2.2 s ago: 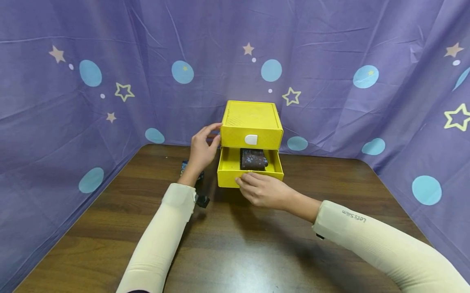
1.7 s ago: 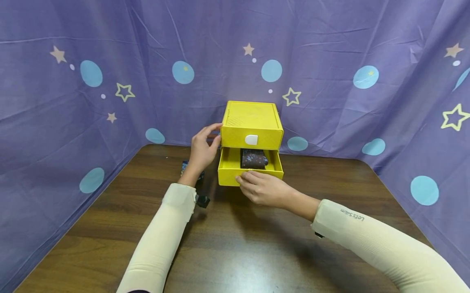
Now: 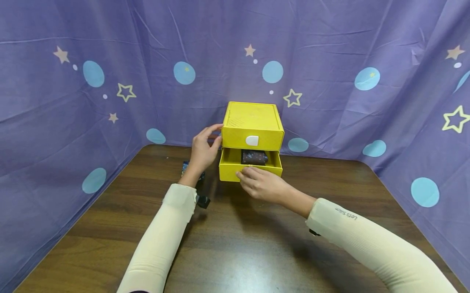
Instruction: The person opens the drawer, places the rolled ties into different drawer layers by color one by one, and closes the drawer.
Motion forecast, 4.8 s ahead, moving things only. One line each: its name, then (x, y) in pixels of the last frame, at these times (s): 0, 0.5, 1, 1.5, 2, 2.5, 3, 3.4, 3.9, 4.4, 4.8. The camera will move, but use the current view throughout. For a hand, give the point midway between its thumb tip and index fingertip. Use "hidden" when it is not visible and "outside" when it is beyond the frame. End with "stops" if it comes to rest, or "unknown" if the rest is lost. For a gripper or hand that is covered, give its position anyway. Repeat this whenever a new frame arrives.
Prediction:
right hand: (238, 179) (237, 177) (237, 174) (237, 172) (237, 170) (237, 168) (238, 166) (238, 164) stops

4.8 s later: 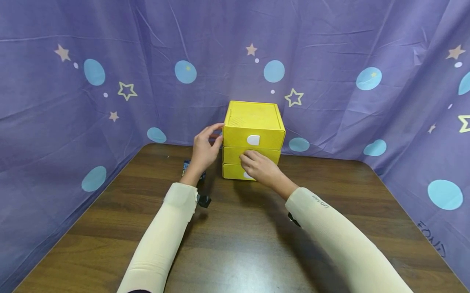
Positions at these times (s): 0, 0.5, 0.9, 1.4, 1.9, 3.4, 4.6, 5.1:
left hand: (218, 130) (218, 129) (218, 130) (218, 129) (219, 130) (222, 145) (248, 186) (246, 183)
right hand: (240, 161) (239, 162) (246, 154) (269, 134) (279, 132) stops

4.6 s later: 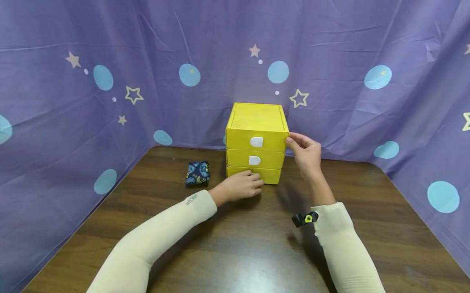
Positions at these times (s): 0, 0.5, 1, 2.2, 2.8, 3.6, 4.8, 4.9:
yellow plastic drawer: (253, 175) (254, 175) (253, 175) (254, 179) (254, 180) (254, 182) stops
left hand: (251, 189) (250, 185) (250, 185) (251, 188) (251, 192) (252, 198) (253, 203) (254, 203)

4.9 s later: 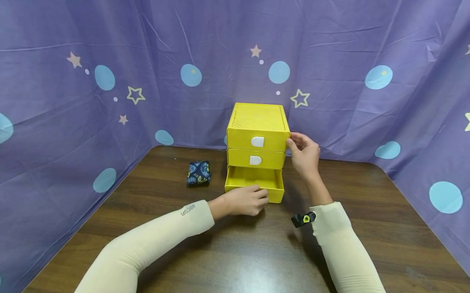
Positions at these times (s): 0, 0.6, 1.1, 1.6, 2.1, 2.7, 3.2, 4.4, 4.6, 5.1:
yellow plastic drawer: (255, 185) (255, 185) (254, 187) (254, 188) (254, 189) (255, 191) (255, 193) (254, 198) stops
left hand: (255, 203) (255, 204) (255, 207) (255, 210) (255, 212) (254, 217) (254, 220) (254, 231) (254, 232) (256, 229)

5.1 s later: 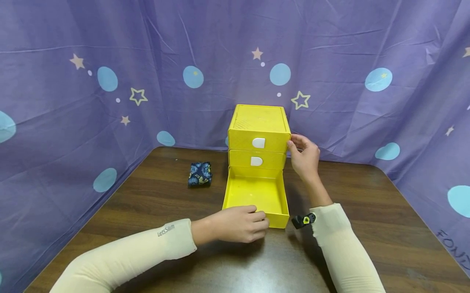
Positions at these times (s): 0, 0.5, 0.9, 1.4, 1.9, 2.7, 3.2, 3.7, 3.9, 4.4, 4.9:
rolled blue patterned tie: (201, 174) (201, 174) (201, 174) (201, 174) (202, 174) (203, 171) (204, 166) (211, 158) (212, 158) (217, 163) (225, 168)
left hand: (257, 229) (252, 216) (235, 194) (211, 178) (201, 177) (200, 174) (200, 168) (206, 159) (207, 159) (212, 165) (219, 170)

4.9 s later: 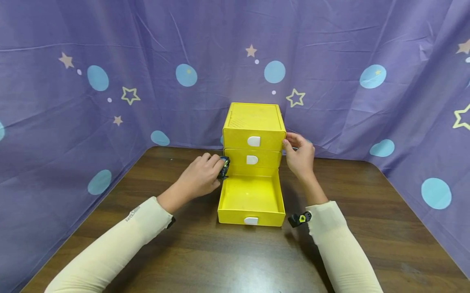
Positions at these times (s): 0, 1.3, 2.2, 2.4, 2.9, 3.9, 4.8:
rolled blue patterned tie: (220, 168) (254, 178) (252, 189) stops
left hand: (214, 170) (251, 179) (253, 194) (253, 198) (253, 194) (257, 220) (252, 228)

